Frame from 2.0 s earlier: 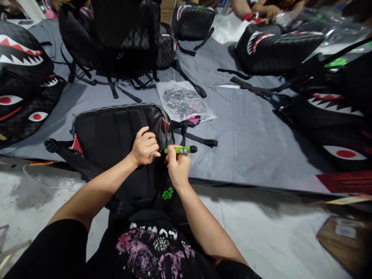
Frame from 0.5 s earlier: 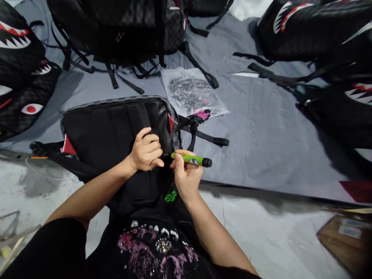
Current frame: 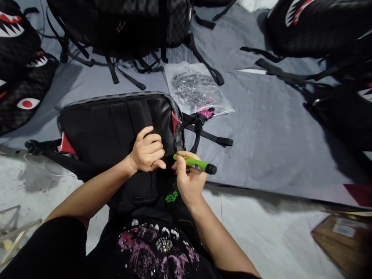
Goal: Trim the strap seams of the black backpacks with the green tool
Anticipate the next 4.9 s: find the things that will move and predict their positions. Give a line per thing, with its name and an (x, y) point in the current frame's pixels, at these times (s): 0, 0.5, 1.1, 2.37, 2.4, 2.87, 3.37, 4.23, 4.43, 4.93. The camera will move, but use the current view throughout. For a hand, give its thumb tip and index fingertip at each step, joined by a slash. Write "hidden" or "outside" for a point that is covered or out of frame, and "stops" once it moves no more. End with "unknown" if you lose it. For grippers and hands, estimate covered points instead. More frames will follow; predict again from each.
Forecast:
black checkered backpack with red corner tabs: (121, 146) (119, 146) (120, 144) (118, 143) (118, 143) (119, 143) (121, 148) (182, 247) (190, 230) (194, 201)
green pen-shaped trimming tool: (195, 164) (191, 159) (194, 156) (195, 162) (196, 162) (197, 159) (195, 158) (308, 278) (224, 217) (191, 203)
left hand: (166, 168)/(162, 156) (165, 168)/(162, 156) (165, 168)/(161, 155) (165, 168)/(160, 156) (165, 168)/(160, 156) (165, 167)/(160, 155) (166, 166)/(161, 155) (229, 243)/(176, 201) (190, 219)/(163, 194) (182, 112)/(175, 117)
right hand: (177, 157)/(176, 154) (176, 154)/(175, 152) (175, 152)/(174, 151) (178, 155)/(178, 152) (178, 155)/(178, 152) (177, 152)/(178, 150) (177, 152)/(176, 150) (238, 227)/(232, 217) (211, 197)/(205, 194) (174, 192)/(166, 184)

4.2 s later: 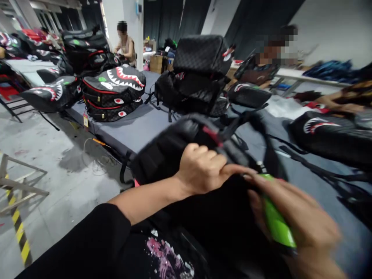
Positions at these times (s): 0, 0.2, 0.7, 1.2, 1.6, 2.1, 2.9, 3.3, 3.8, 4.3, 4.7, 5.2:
black checkered backpack with red corner tabs: (206, 198) (209, 205) (213, 200) (210, 196) (204, 196) (205, 195) (199, 191) (199, 190) stops
green pen-shaped trimming tool: (276, 213) (235, 203) (215, 185) (216, 192) (212, 188) (225, 180) (211, 173) (207, 171) (208, 172) stops
left hand: (237, 170)/(210, 169) (215, 186)/(196, 178) (220, 140)/(214, 144) (199, 170)/(220, 144) (195, 167)/(216, 147) (197, 166)/(214, 147) (197, 163)/(212, 147) unknown
right hand: (243, 192)/(240, 182) (229, 190)/(225, 181) (204, 178)/(203, 167) (205, 182)/(210, 173) (204, 180)/(207, 170) (215, 175)/(218, 169) (205, 172)/(203, 168) (202, 172)/(199, 167) (203, 171)/(198, 166) (202, 171)/(196, 166) stops

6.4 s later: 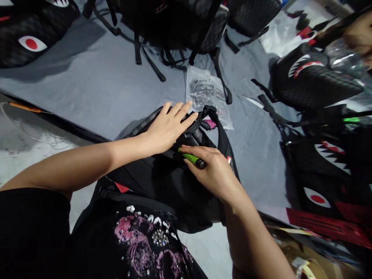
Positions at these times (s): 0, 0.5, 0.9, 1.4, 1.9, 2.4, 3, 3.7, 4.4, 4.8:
black checkered backpack with red corner tabs: (174, 174) (174, 175) (174, 176) (180, 176) (182, 178) (184, 185) (189, 184) (191, 183) (188, 180) (187, 181)
green pen-shaped trimming tool: (191, 158) (189, 156) (189, 156) (191, 157) (191, 157) (181, 156) (179, 154) (180, 153) (175, 150) (177, 152)
left hand: (176, 136)/(196, 113) (176, 134)/(195, 113) (176, 136)/(195, 113) (175, 138)/(196, 113) (173, 139)/(195, 113) (155, 143)/(185, 104) (153, 136)/(186, 105) stops
right hand: (183, 157)/(175, 150) (182, 156)/(176, 148) (182, 156)/(177, 148) (183, 155)/(178, 148) (185, 156)/(180, 149) (173, 155)/(168, 146) (172, 153)/(169, 145) (172, 153)/(169, 145) (167, 150)/(164, 143) (169, 151)/(164, 143)

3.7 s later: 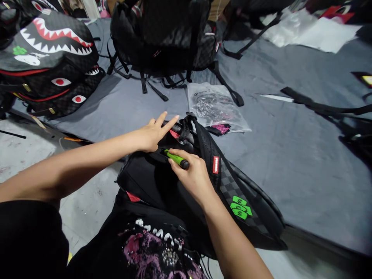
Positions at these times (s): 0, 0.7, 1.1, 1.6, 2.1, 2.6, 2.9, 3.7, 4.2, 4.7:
black checkered backpack with red corner tabs: (195, 190) (192, 187) (191, 188) (188, 186) (186, 185) stops
green pen-shaped trimming tool: (177, 159) (172, 157) (174, 158) (175, 157) (173, 156) stops
right hand: (171, 159)/(166, 152) (166, 157)/(162, 151) (167, 158)/(162, 151) (168, 157)/(163, 151) (170, 158)/(161, 150) (170, 158)/(160, 151) (169, 159)/(159, 151) (168, 158)/(161, 150) stops

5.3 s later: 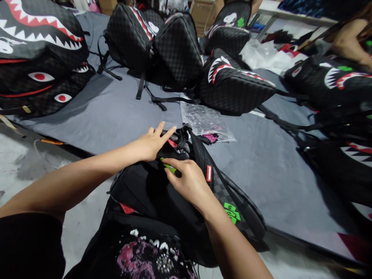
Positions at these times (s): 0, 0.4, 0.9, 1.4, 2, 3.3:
black checkered backpack with red corner tabs: (184, 197) (193, 196) (193, 187) (194, 192) (196, 194) (170, 191)
green pen-shaped trimming tool: (171, 168) (178, 165) (207, 139) (231, 140) (222, 145) (205, 167)
left hand: (151, 152)/(174, 128) (150, 150)/(174, 127) (148, 150)/(175, 128) (148, 150)/(174, 128) (151, 152)/(173, 128) (145, 167)/(148, 158)
right hand: (166, 168)/(160, 160) (176, 164)/(169, 160) (209, 144)/(209, 138) (208, 143)/(209, 138) (211, 146)/(206, 146) (174, 165)/(168, 168)

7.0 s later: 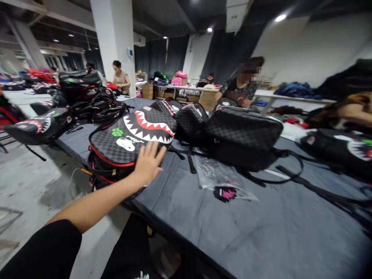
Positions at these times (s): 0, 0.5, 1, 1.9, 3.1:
green pen-shaped trimming tool: hidden outside outside (229, 266) (227, 273)
black shark-mouth backpack with red zipper: (133, 139) (128, 126) (189, 232) (194, 225) (190, 213)
left hand: (160, 168)/(162, 152) (148, 95)/(132, 98) unknown

